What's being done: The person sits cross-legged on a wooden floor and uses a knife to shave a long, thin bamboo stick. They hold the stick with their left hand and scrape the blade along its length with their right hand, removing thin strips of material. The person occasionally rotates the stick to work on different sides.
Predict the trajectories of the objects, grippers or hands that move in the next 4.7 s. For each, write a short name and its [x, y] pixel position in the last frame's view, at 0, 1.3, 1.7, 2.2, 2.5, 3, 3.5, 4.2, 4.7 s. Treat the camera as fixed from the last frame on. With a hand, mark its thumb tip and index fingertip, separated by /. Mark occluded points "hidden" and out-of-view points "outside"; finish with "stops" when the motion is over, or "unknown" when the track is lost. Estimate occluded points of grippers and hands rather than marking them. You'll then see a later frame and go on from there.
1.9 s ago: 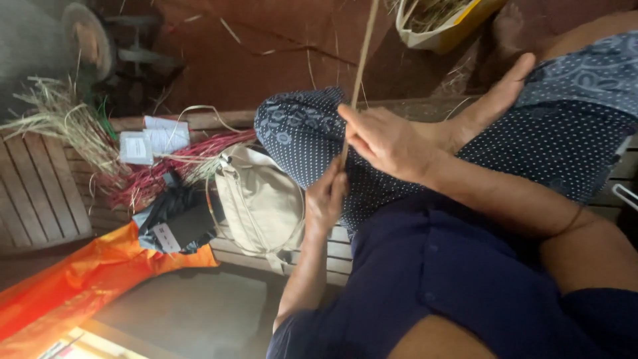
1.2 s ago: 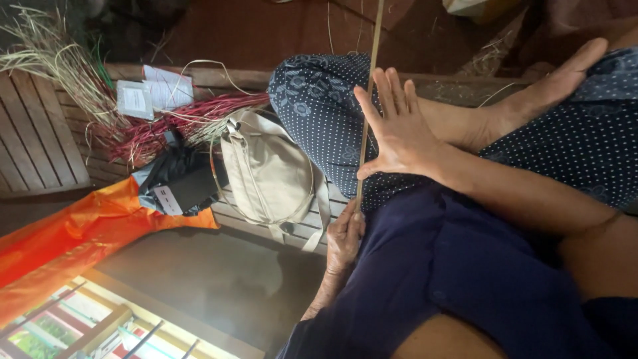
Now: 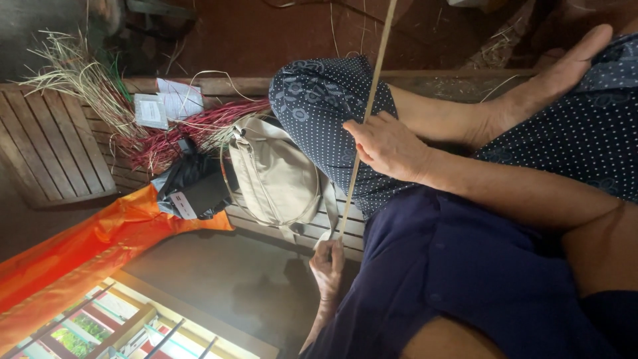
long thin bamboo stick: [372, 98] [370, 68] [356, 132] [351, 143] [356, 135] [351, 136] [338, 154] [353, 137] [353, 135]
left hand: [337, 243]/[340, 247] [347, 174]/[347, 171] [322, 223]/[320, 224] [319, 224]/[318, 217] [340, 174]/[340, 161] [337, 175]/[336, 167] [303, 201]/[301, 196] [329, 182]/[329, 176] [328, 185]/[329, 178]
right hand: [360, 143]/[346, 126] [351, 156]/[351, 57] [360, 118]/[344, 87] [356, 128]/[372, 36] [356, 128]/[376, 26] [361, 113]/[371, 38] [371, 101]/[357, 79] [366, 115]/[396, 10] [362, 97]/[402, 2]

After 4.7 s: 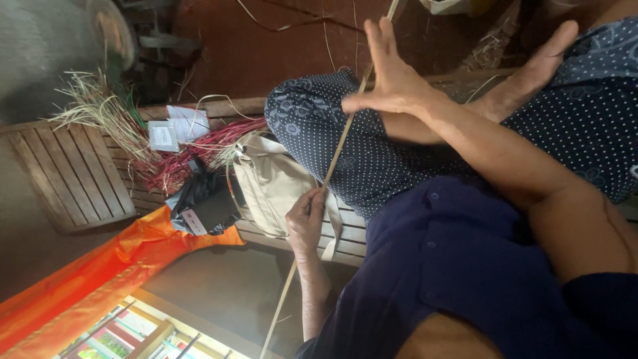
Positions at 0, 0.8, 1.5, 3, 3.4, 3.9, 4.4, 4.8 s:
long thin bamboo stick: [340, 147] [348, 139] [387, 105] [391, 107] [438, 38] [422, 2] [337, 17] outside
left hand: [319, 196]/[320, 190] [331, 152]/[334, 133] [406, 83]/[405, 77] [430, 45]/[438, 50] [437, 36]/[433, 54] [413, 16]/[408, 21] outside outside
right hand: [342, 110]/[371, 21] [391, 67]/[383, 58] [427, 60]/[406, 54] [413, 80]/[386, 61] [446, 30]/[436, 3] [570, 100]/[561, 90] outside outside

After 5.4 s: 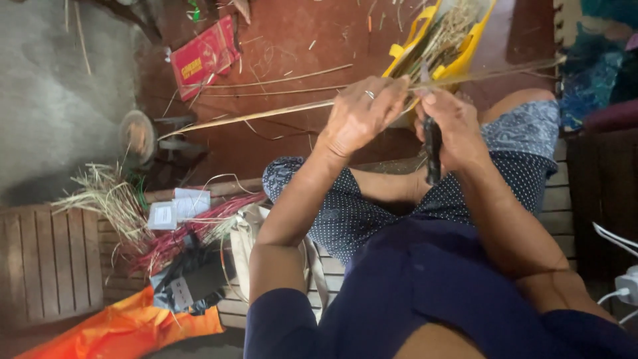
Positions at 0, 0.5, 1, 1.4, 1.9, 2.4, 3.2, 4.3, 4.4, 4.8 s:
long thin bamboo stick: [327, 103] [321, 120] [323, 146] [342, 148] [346, 140] [342, 125] [304, 147] [376, 160] [374, 161] [379, 173]
knife with black handle: [431, 130] [408, 141] [406, 151] [413, 162] [430, 158] [495, 79] [461, 123] [427, 168] [413, 174] [398, 169]
left hand: [400, 101]/[402, 90] [399, 104]/[406, 95] [403, 129]/[405, 117] [415, 133]/[420, 128] [424, 126]/[428, 117] [334, 127]/[333, 124] [295, 151]/[293, 154] [371, 174]/[375, 172] [369, 173]/[373, 172] [374, 185]/[377, 180]
right hand: [424, 97]/[417, 96] [413, 91]/[398, 116] [404, 114]/[395, 122] [403, 126]/[394, 123] [429, 112]/[423, 122] [504, 78]/[522, 60] [457, 95]/[452, 108] [417, 149]/[404, 149] [405, 157]/[392, 162] [383, 160]/[380, 163]

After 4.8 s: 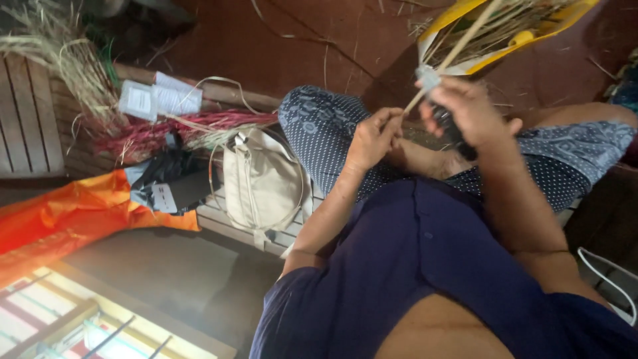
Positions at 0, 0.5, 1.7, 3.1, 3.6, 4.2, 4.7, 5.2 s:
long thin bamboo stick: [411, 106] [416, 97] [387, 147] [363, 127] [410, 96] [391, 124] [382, 123] [364, 120]
knife with black handle: [445, 112] [426, 138] [463, 110] [538, 67] [415, 138] [445, 115] [480, 86] [439, 118]
left hand: [399, 119]/[404, 113] [392, 125]/[396, 120] [357, 179]/[366, 181] [342, 166]/[349, 162] [383, 127]/[384, 123] [362, 152]/[364, 147] [340, 164]/[342, 158] [325, 166]/[329, 161]
right hand: [432, 93]/[424, 96] [413, 118]/[403, 108] [448, 94]/[441, 98] [555, 21]/[536, 23] [398, 118]/[388, 114] [434, 94]/[422, 97] [469, 61]/[458, 68] unknown

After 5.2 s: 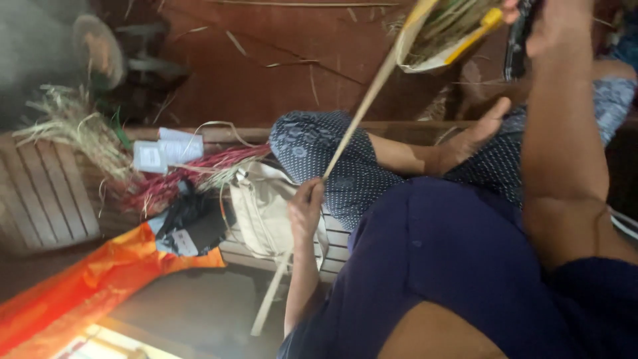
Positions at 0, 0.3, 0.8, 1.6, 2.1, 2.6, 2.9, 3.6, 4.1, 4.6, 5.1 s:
long thin bamboo stick: [349, 135] [355, 116] [375, 108] [380, 136] [391, 125] [383, 123] [388, 113] [383, 127] [388, 117] [391, 117] [346, 113]
knife with black handle: [414, 120] [397, 141] [387, 145] [408, 126] [449, 81] [422, 103] [394, 158] [413, 123] [437, 87] [473, 44] [542, 24]
left hand: [320, 186]/[324, 181] [345, 152]/[352, 150] [358, 142]/[367, 139] [363, 170]/[366, 157] [353, 192]/[360, 183] [350, 181]/[363, 179] [361, 165]/[369, 158] [364, 167]/[370, 159] [358, 179]/[365, 171] [348, 192]/[354, 183] [327, 193]/[338, 187]

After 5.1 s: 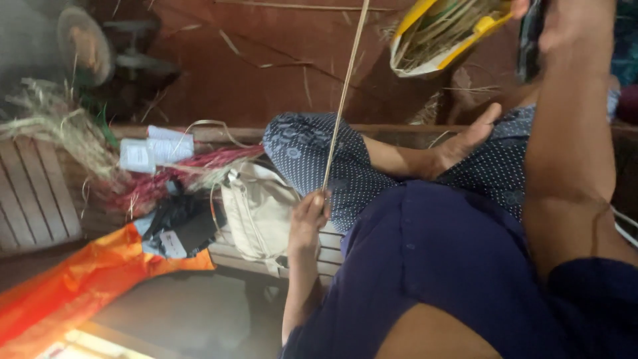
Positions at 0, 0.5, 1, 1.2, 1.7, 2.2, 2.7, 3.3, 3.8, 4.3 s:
long thin bamboo stick: [339, 118] [362, 110] [355, 135] [364, 129] [362, 125] [354, 113] [372, 134] [368, 141] [359, 150] [373, 100]
knife with black handle: [531, 35] [377, 150] [385, 131] [410, 100] [458, 45] [405, 120] [402, 132] [427, 93] [498, 45] [386, 130]
left hand: [321, 198]/[331, 192] [345, 149]/[350, 143] [346, 157]/[346, 153] [342, 173]/[341, 167] [318, 195]/[319, 189] [340, 151]/[347, 150] [359, 156]/[368, 154] [345, 187]/[352, 187] [319, 210]/[325, 212] [357, 135]/[361, 130]
right hand: outside [362, 142]/[347, 131] [373, 122]/[365, 123] [391, 86]/[385, 95] [436, 14]/[435, 24] [388, 107]/[384, 110] [388, 124]/[378, 121] [411, 74]/[405, 85] [476, 5]/[471, 25] [375, 119]/[359, 109]

